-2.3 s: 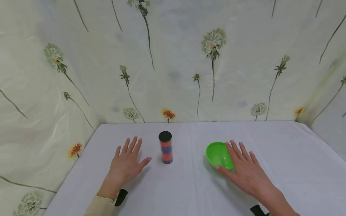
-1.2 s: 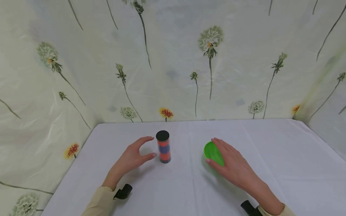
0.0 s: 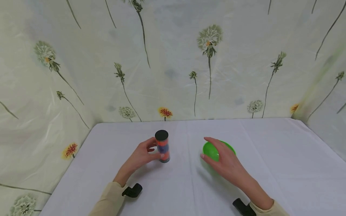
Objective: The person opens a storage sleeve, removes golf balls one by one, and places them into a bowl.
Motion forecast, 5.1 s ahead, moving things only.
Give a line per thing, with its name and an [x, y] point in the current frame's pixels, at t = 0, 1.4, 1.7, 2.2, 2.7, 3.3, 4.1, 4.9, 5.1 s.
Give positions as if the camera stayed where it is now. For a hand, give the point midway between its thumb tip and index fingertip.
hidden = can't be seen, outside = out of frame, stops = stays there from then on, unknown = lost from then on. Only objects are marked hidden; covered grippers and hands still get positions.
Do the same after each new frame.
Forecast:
clear golf ball storage sleeve: [163, 148] [165, 149] [168, 150] [171, 152] [173, 153] [173, 154] stops
black sleeve cap: [162, 135] [169, 137] [173, 138] [180, 142] [184, 145] [187, 147] [187, 150] stops
left hand: [171, 147] [175, 147] [178, 148] [182, 150] [184, 152] [184, 154] stops
right hand: [209, 145] [207, 142] [206, 141] [201, 142] [195, 143] [191, 147] stops

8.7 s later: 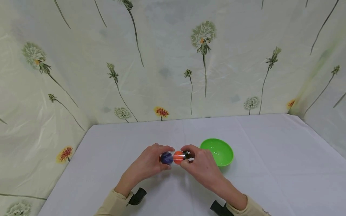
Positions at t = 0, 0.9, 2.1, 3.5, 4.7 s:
black sleeve cap: [187, 155] [183, 154] [179, 147] [182, 154] [184, 155]
right hand: [188, 155] [188, 152] [186, 146] [186, 151] [186, 154]

